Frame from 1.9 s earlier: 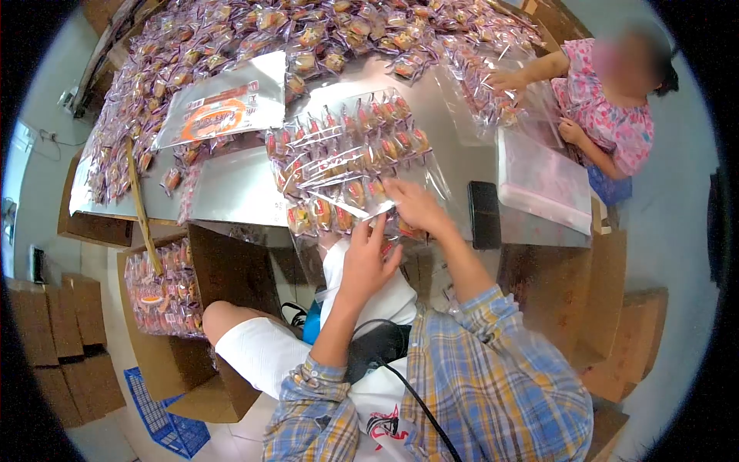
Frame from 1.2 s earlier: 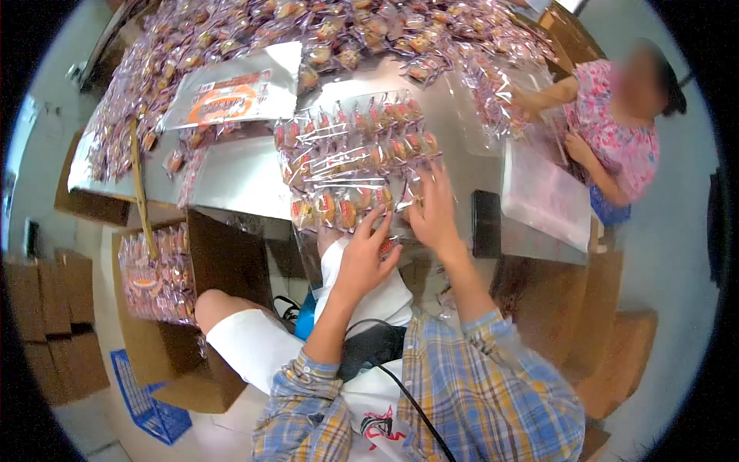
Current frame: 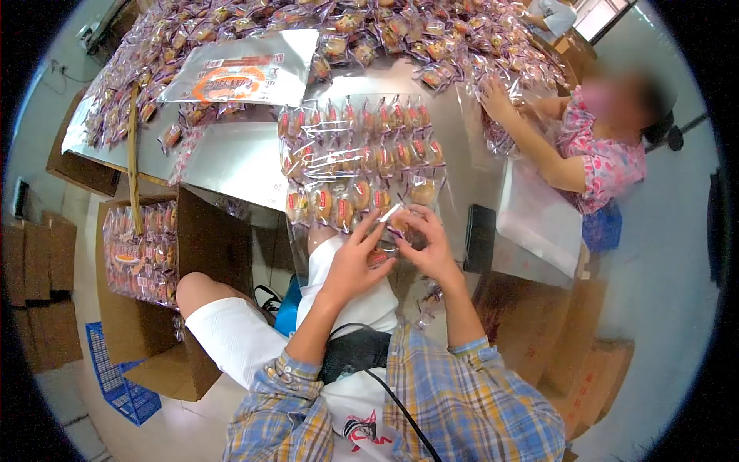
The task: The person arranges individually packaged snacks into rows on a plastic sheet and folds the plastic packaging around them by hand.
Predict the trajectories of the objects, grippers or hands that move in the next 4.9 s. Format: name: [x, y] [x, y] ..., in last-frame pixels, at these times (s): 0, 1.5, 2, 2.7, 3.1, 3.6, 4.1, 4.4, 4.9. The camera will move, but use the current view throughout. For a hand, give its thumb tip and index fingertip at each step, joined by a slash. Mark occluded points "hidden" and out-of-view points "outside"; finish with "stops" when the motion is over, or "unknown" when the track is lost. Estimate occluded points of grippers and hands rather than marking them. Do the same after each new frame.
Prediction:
purple-edged wrapped cake: [378, 256] hidden [418, 244] [407, 253] [410, 258] [412, 244] [415, 246] [428, 228] [422, 227]
purple-edged wrapped cake: [402, 222] [417, 205] [424, 210] stops
left hand: [391, 261]/[385, 223] [395, 255]/[400, 221] [395, 257]/[399, 225] [391, 261]/[391, 228] [388, 253]/[394, 235] [387, 236]/[387, 206] [389, 222]/[385, 201] [395, 224]/[390, 207] [395, 226]/[389, 218]
right hand: [400, 242]/[401, 217] [419, 226]/[425, 203] [410, 237]/[411, 226] [397, 271]/[411, 256] [401, 270]/[422, 252] [394, 254]/[424, 231] [401, 257]/[415, 232] [411, 237]/[437, 214] [424, 208]/[430, 202]

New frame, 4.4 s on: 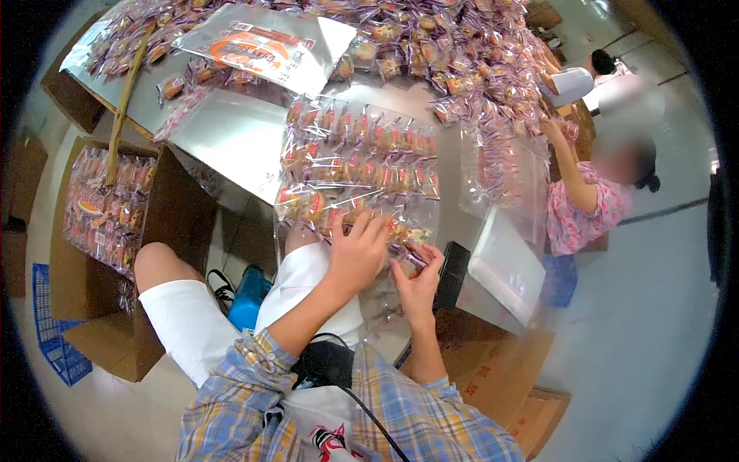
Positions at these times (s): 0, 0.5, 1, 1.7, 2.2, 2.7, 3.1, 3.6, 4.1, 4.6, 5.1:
purple-edged wrapped cake: [412, 256] [403, 254] [412, 241] [413, 229] [412, 241] [411, 244] [409, 222] [419, 219] [422, 221] stops
left hand: [382, 245]/[382, 228] [383, 248]/[379, 238] [390, 258]/[399, 234] [387, 247]/[387, 228] [382, 243]/[392, 221] [382, 239]/[390, 218] [382, 239]/[389, 215] [376, 231]/[385, 207] [363, 233]/[364, 207] [337, 232]/[348, 205] [338, 230]/[335, 198]
right hand: [393, 261]/[423, 244] [412, 236]/[417, 231] [394, 239]/[406, 222] [407, 235]/[427, 212] [415, 253]/[427, 237] [411, 263]/[422, 241] [403, 240]/[415, 228] [409, 235]/[426, 213] [397, 235]/[414, 215] [396, 253]/[415, 232] [581, 417]/outside

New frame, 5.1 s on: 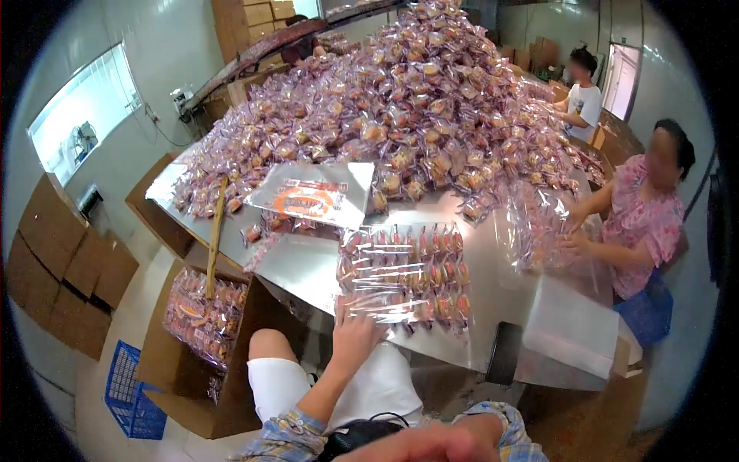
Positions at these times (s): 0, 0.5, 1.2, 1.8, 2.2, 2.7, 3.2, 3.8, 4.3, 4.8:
left hand: [385, 327]/[376, 302] [379, 328]/[373, 310] [365, 342]/[366, 328] [399, 343]/[403, 328] [395, 333]/[395, 315] [391, 331]/[393, 310] [303, 379]/[278, 355] [305, 341]/[292, 333] [331, 333]/[326, 326] [338, 327]/[333, 316]
right hand: [461, 405]/outside [409, 440]/outside [357, 420]/[299, 402] [420, 337]/[425, 314] [408, 328]/[407, 302] [409, 322]/[411, 297] [411, 355]/[409, 342] [385, 228]/[394, 182] [396, 200]/[385, 161] [393, 187]/[380, 161]

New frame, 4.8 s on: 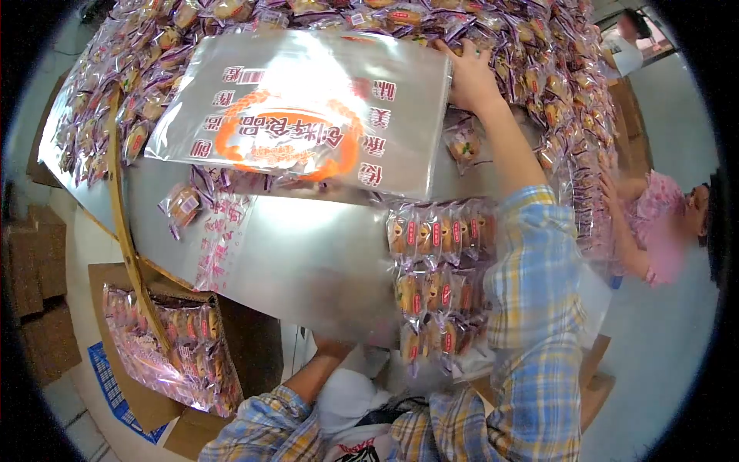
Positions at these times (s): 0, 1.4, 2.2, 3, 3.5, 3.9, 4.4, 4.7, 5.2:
clear plastic bag with rows of snacks: [442, 289] [442, 289] [483, 279] [504, 284] [506, 288] [510, 302] [506, 285] stops
handful of wrapped cakes: [468, 52] [614, 271] [500, 384] [511, 363] [514, 336] [506, 338] [525, 359] [564, 338] [561, 306]
left hand: [359, 316]/[346, 296] [347, 327]/[339, 321] [467, 370]/[438, 341] [457, 385]/[462, 390] [435, 390]/[430, 385] [449, 399]/[456, 396] [474, 367]/[489, 360] [479, 371]/[494, 355] [484, 338]/[504, 320]
right hand: [447, 88]/[434, 40] [597, 270]/[631, 240] [500, 391]/[504, 349] [513, 365]/[532, 341] [502, 340]/[531, 319] [491, 345]/[512, 325] [521, 364]/[546, 332] [566, 345]/[573, 329] [564, 311]/[569, 298]

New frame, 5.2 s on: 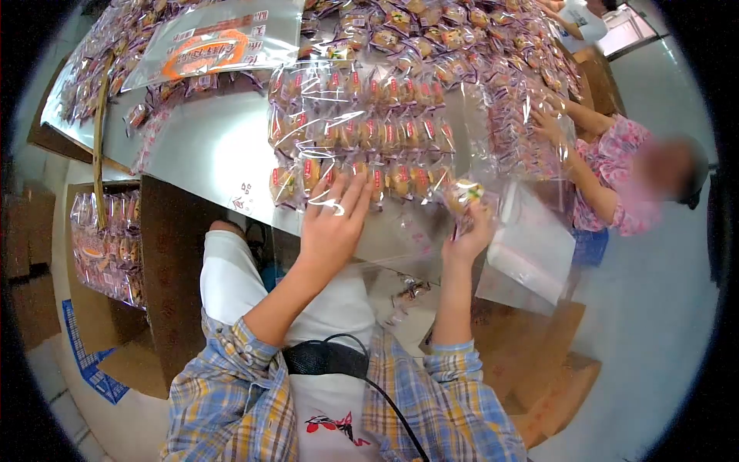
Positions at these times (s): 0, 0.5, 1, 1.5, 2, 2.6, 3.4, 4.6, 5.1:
clear plastic bag with rows of snacks: [361, 143] [358, 147] [357, 146] [351, 150] [350, 147] [348, 145] stops
handful of wrapped cakes: [469, 199] [430, 269] [473, 196] stops
purple-edged wrapped cake: hidden hidden hidden hidden [346, 247] [360, 243] [397, 249] [349, 243] [344, 234]
left hand: [355, 214]/[368, 186] [346, 217]/[354, 188] [336, 212]/[349, 191] [334, 211]/[337, 191] [332, 204]/[336, 179] [329, 206]/[333, 184] [330, 204]/[331, 181] [318, 204]/[333, 169] [320, 204]/[331, 173]
right hand: [475, 205]/[482, 194] [419, 276]/[469, 246] [458, 196]/[491, 182] [455, 199]/[486, 186] [327, 262]/[352, 230] [345, 252]/[368, 224] [372, 258]/[421, 235] [329, 257]/[359, 233] [338, 242]/[343, 225]

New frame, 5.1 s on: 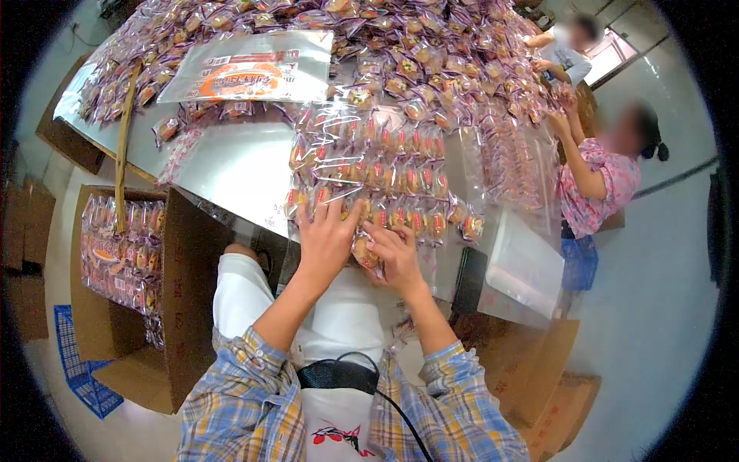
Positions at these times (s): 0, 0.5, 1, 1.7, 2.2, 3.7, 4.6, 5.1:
handful of wrapped cakes: [466, 222] [466, 222] [466, 222] [466, 222] [466, 222] [451, 201] stops
purple-edged wrapped cake: [367, 252] [384, 229] [367, 220] hidden hidden hidden hidden hidden
left hand: [346, 226]/[357, 200] [347, 224]/[348, 194] [348, 224]/[348, 196] [363, 237]/[369, 206] [360, 231]/[367, 201] [334, 221]/[340, 199] [361, 246]/[370, 209] [362, 233]/[370, 205]
right hand: [360, 261]/[369, 243] [373, 233]/[396, 219] [362, 226]/[376, 204] [378, 237]/[390, 206] [384, 224]/[393, 196] [442, 204]/[459, 184] stops

